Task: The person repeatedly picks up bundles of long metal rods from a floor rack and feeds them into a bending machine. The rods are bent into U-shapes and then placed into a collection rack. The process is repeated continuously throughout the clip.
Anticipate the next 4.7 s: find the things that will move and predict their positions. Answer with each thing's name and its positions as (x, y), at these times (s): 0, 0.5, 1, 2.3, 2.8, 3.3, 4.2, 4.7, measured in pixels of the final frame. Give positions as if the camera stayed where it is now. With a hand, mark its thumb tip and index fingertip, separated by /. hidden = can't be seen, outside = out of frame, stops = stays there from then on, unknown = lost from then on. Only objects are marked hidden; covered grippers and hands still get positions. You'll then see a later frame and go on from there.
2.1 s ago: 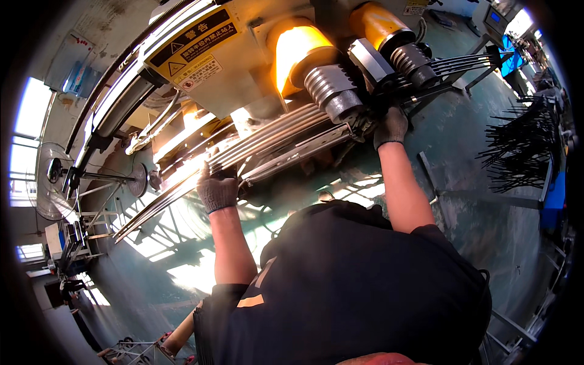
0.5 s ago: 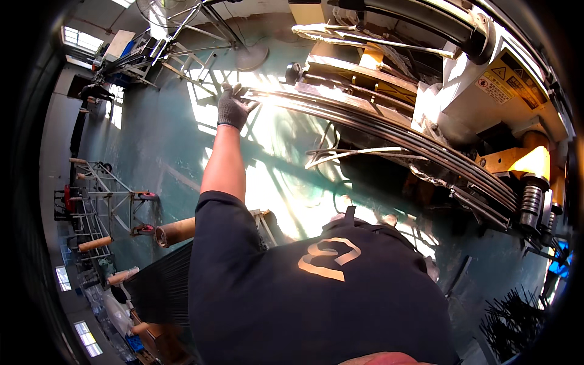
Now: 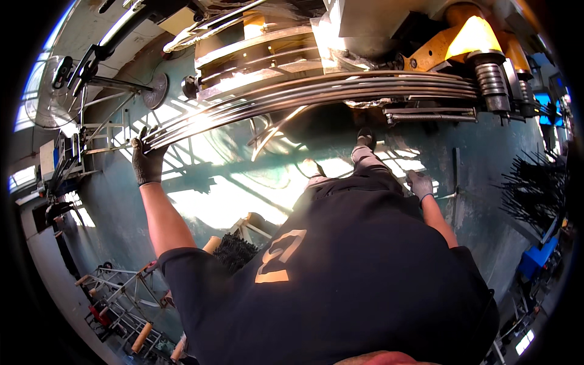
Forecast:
bundle of long metal rods: (338, 88) (323, 102) (323, 102) (408, 57) (418, 35) (424, 22) (421, 21) (422, 42)
left hand: (131, 141)/(147, 128) (249, 152)/(261, 155) (289, 151)/(290, 152) outside unknown
right hand: (408, 176)/(409, 179) (412, 150)/(416, 152) (417, 173)/(418, 174) (497, 99)/(490, 93) (486, 75)/(479, 68) (486, 78)/(486, 68) (492, 75)/(487, 69) (495, 79)/(490, 75)

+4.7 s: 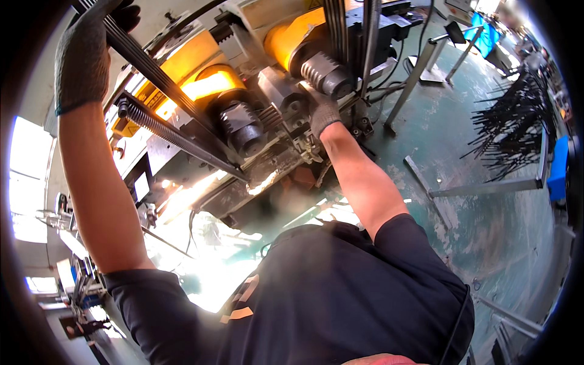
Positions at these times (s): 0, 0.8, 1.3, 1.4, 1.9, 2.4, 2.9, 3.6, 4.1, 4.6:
bundle of long metal rods: (210, 132) (195, 149) (201, 137) (196, 150) (222, 122) (260, 279) outside hidden hidden hidden
left hand: (106, 5)/outside (117, 55)/(118, 48) (128, 50)/(126, 47) (126, 53)/(124, 51) (116, 90)/(108, 93) outside unknown
right hand: (305, 85)/(307, 83) (305, 99)/(303, 97) (312, 102)/(308, 96) (312, 99)/(305, 94) (319, 111)/(314, 99) (231, 205)/(228, 205) outside unknown

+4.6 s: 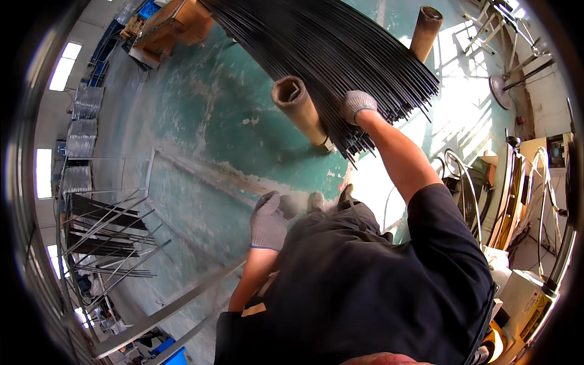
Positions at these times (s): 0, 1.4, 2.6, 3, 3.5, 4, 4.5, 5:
bundle of long metal rods: (315, 64) (366, 182) (471, 323) (477, 319) (480, 317) (480, 314) (481, 305) (500, 289)
left hand: (272, 196)/(276, 193) (354, 125)/(358, 130) (529, 222)/(528, 228) (518, 253)/(517, 255) (529, 230)/(528, 233) (523, 241)/(521, 247) (517, 260)/(514, 263) (529, 244)/(526, 250)
right hand: (344, 107)/(351, 105) (417, 309)/(419, 313) outside (439, 364)/(439, 360) outside/(443, 360) (422, 363)/(423, 359) (409, 354)/(409, 348) (408, 339)/(405, 336)

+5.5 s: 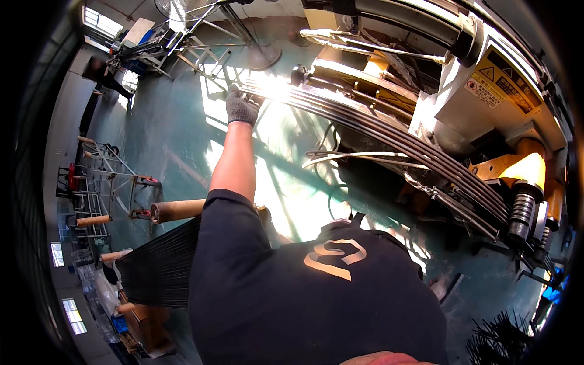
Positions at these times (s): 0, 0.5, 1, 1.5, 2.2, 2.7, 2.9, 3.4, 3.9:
bundle of long metal rods: (392, 132) (400, 143) (479, 178) (479, 178) (479, 178) (479, 178) (479, 178) (500, 167) (503, 164)
left hand: (233, 87)/(244, 84) (236, 81)/(249, 76) (232, 108)/(246, 108) (339, 169)/(351, 175) (365, 199)/(366, 198) (350, 151)/(361, 153) (369, 128)/(392, 128) unknown
right hand: (445, 274)/(436, 278) (432, 271)/(427, 274) (434, 245)/(432, 251) (446, 240)/(445, 241) (418, 284)/(416, 289) (448, 261)/(448, 259) (479, 252)/(482, 248) (522, 221)/(522, 215) (522, 214)/(523, 202)

